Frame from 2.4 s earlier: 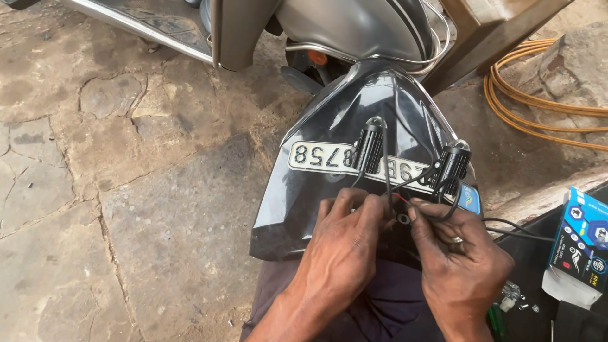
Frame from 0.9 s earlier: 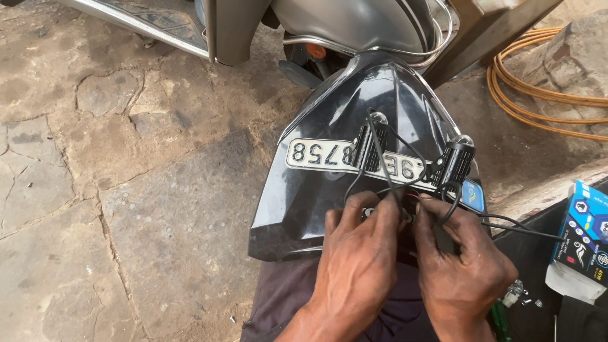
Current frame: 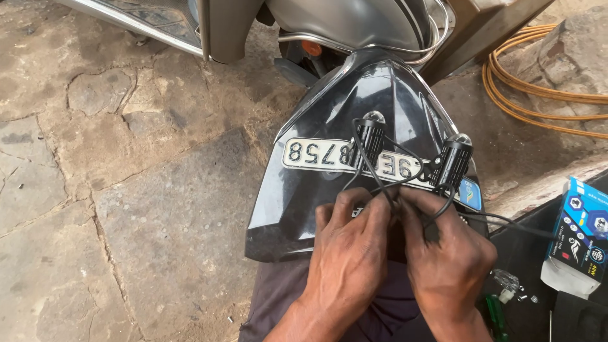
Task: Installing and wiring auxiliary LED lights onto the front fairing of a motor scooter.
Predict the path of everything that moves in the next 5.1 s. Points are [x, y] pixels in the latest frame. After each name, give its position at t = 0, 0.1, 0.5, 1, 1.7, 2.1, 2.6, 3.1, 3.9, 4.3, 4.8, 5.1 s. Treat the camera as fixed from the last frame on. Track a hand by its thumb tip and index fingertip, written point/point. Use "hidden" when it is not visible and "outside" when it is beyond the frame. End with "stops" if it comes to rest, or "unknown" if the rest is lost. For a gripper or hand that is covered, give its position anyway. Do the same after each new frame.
black LED light cable: [380, 182] [381, 180] [373, 185] [359, 197] [353, 196] [350, 187] [345, 206] [348, 186] [345, 174] [344, 169] [364, 173] [350, 184]
black LED light cable: [437, 214] [436, 213] [437, 212] [435, 203] [435, 201] [438, 204] [475, 102] [474, 101] [499, 112] [487, 118] [483, 228] [488, 102]
left hand: [384, 230]/[389, 197] [381, 228]/[386, 198] [375, 228]/[388, 206] [376, 215]/[379, 200] [373, 210]/[370, 196] [394, 228]/[410, 197] [426, 266]/[432, 238] [399, 219]/[389, 191] [386, 191]/[384, 176] [394, 203]/[389, 189] [401, 209]/[404, 194] [411, 229]/[406, 190]
right hand: [403, 207]/[414, 193] [404, 208]/[416, 189] [413, 210]/[418, 195] [411, 204]/[418, 191] [408, 204]/[417, 198] [456, 241]/[472, 225] [481, 263]/[445, 232] [444, 204]/[432, 179] [418, 209]/[418, 193] [414, 210]/[413, 197] [457, 225]/[451, 204] [445, 200]/[435, 180]

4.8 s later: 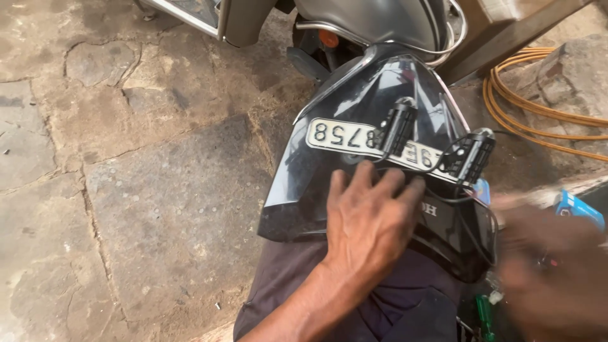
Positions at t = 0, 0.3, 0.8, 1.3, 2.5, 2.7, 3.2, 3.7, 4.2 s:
black LED light cable: [376, 161] [361, 171] [354, 175] [355, 171] [358, 161] [357, 160] [365, 161] [366, 160] [348, 180]
black LED light cable: [492, 219] [503, 99] [497, 102] [497, 102] [501, 120] [497, 110] [494, 121] [502, 114] [501, 116]
left hand: [410, 199]/[413, 184] [420, 218]/[418, 180] [422, 221]/[419, 185] [412, 208]/[406, 176] [408, 189]/[405, 170] [409, 186]/[406, 172] [409, 182]/[404, 170] [411, 186]/[407, 171] [411, 199]/[406, 182]
right hand: [465, 215]/[462, 194] [453, 191]/[445, 172] [439, 196]/[441, 179] [444, 202]/[431, 181] [439, 190]/[432, 157] [433, 192]/[429, 157] [470, 199]/[445, 173] [465, 203]/[441, 173] [461, 194]/[437, 170]

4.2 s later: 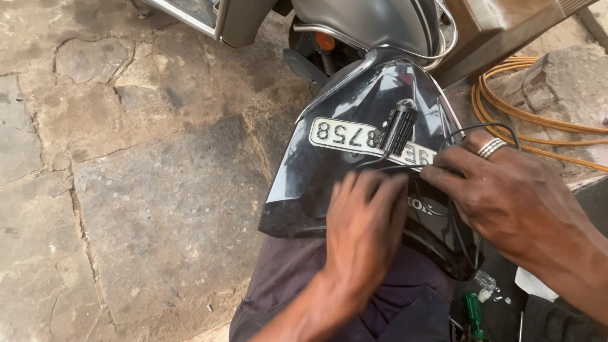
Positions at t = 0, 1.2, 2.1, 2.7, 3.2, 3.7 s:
black LED light cable: [492, 124] [495, 123] [487, 129] [489, 128] [481, 127] [449, 142]
left hand: [407, 202]/[403, 185] [396, 212]/[394, 198] [396, 220]/[397, 211] [414, 250]/[418, 205] [427, 247]/[424, 201] [406, 205]/[406, 177]
right hand: [454, 198]/[431, 175] [451, 196]/[436, 176] [438, 203]/[430, 183] [441, 198]/[437, 181] [438, 202]/[429, 180] [430, 196]/[432, 179]

